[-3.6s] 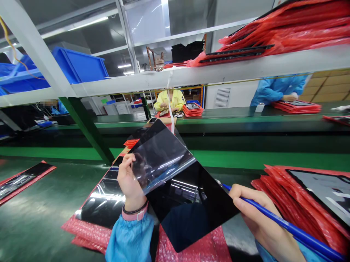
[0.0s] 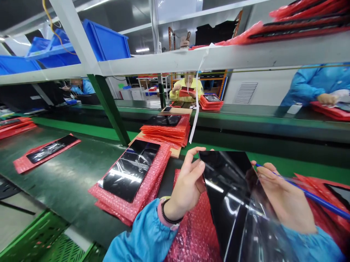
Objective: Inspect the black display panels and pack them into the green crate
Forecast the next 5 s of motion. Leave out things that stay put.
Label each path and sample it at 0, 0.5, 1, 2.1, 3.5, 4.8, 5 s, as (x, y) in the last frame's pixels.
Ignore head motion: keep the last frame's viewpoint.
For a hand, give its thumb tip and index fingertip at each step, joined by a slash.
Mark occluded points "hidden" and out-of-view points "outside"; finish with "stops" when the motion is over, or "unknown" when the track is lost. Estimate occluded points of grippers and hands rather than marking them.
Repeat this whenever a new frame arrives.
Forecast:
black display panel with clear film: (241, 211) (240, 212) (236, 212) (204, 230) (201, 222) (135, 172) (135, 172)
blue pen: (309, 194) (313, 196) (317, 199) (255, 195) (241, 240) (247, 258) (239, 250)
pink bubble wrap sleeve: (194, 229) (194, 229) (194, 229) (194, 229) (200, 220) (135, 176) (135, 176)
left hand: (207, 160)/(204, 150) (206, 158)/(204, 144) (199, 155)/(206, 143) (193, 184)/(190, 174) (187, 206)/(185, 192) (178, 213)/(179, 204) (177, 213)/(179, 201)

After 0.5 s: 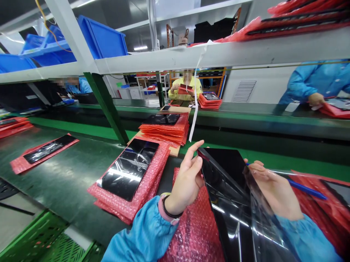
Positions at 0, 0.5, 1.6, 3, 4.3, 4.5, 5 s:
black display panel with clear film: (238, 207) (233, 208) (203, 226) (200, 219) (133, 170) stops
blue pen: (309, 191) (313, 194) (253, 192) (239, 236) (245, 253) (237, 245) (240, 240)
pink bubble wrap sleeve: (194, 226) (194, 226) (194, 226) (199, 216) (134, 175) stops
left hand: (205, 156)/(202, 142) (197, 152)/(204, 141) (192, 181)/(189, 172) (186, 203)/(184, 190) (177, 211)/(178, 201) (176, 211)/(178, 199) (178, 207)/(177, 192)

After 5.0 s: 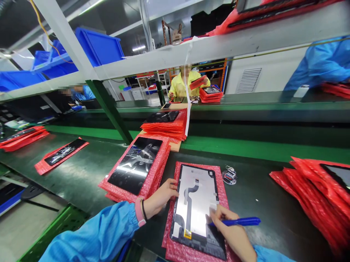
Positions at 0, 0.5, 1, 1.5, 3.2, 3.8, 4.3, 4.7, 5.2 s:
black display panel with clear film: (197, 209) (202, 203) (207, 177) (209, 154) (220, 154) (201, 149) (194, 163) (211, 190) (212, 184)
blue pen: (236, 222) (284, 221) (292, 208) (274, 183) (341, 220) (296, 218) (344, 240) (292, 226) (263, 215)
left hand: (178, 196)/(178, 183) (193, 189)/(190, 172) (193, 163)/(187, 147) (197, 156)/(194, 142) (165, 145)/(164, 142) (153, 141)/(153, 140) (150, 141)/(150, 144) (165, 155)/(176, 161) (176, 164)/(181, 168)
right hand: (209, 213)/(220, 224) (248, 194)/(238, 194) (248, 179)/(236, 171) (236, 157)/(238, 156) (276, 168)/(264, 144) (238, 186)/(244, 158) (257, 181)/(256, 203) (231, 189)/(224, 173) (228, 197)/(275, 184)

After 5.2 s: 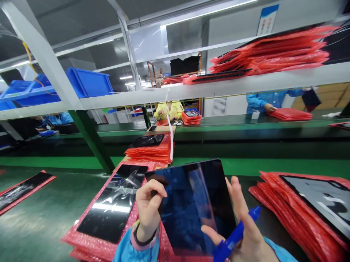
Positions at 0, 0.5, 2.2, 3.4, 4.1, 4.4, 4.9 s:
black display panel with clear film: (194, 211) (211, 217) (210, 216) (201, 236) (188, 244) (186, 246) (185, 249)
blue pen: (236, 235) (281, 210) (255, 188) (233, 215) (226, 195) (225, 240) (217, 254)
pink bubble wrap sleeve: (189, 247) (189, 247) (189, 247) (189, 247) (189, 247) (176, 238) (177, 240)
left hand: (160, 194)/(164, 198) (180, 209)/(149, 183) (171, 174)/(172, 159) (184, 229)/(171, 195) (172, 236)/(164, 212) (161, 242)/(160, 223) (164, 241)/(164, 225)
right hand: (211, 222)/(235, 202) (240, 205)/(252, 211) (226, 177)/(231, 170) (214, 201)/(219, 192) (216, 188)/(218, 186) (210, 230)/(209, 216) (204, 248)/(199, 236)

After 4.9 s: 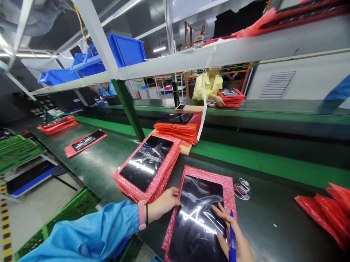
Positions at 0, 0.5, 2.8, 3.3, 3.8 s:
stack of panels in red sleeves: (178, 125) (178, 125) (185, 119) (192, 113) (190, 102)
left hand: (181, 206)/(183, 195) (196, 198)/(195, 194) (170, 116)/(173, 118) unknown
right hand: (219, 228)/(216, 216) (222, 226)/(220, 216) (195, 112)/(193, 114) (204, 106)/(203, 106) (207, 121)/(207, 121)

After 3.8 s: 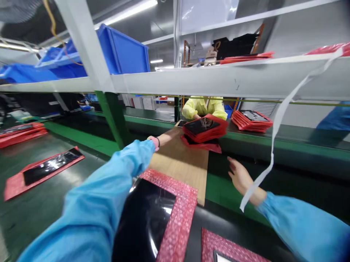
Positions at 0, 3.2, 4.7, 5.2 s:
black display panel with clear film: (145, 222) (197, 162) (197, 132) (198, 134)
stack of panels in red sleeves: (205, 129) (196, 112) stops
stack of panels in pink bubble sleeves: (153, 222) (195, 170) (193, 137) (193, 138)
pink bubble wrap sleeve: (153, 220) (197, 165) (194, 132) (195, 134)
left hand: (175, 129)/(176, 130) (175, 162)/(180, 166) unknown
right hand: (228, 157)/(226, 156) (226, 162)/(225, 162) (214, 133)/(212, 134) (292, 237)/(279, 222)

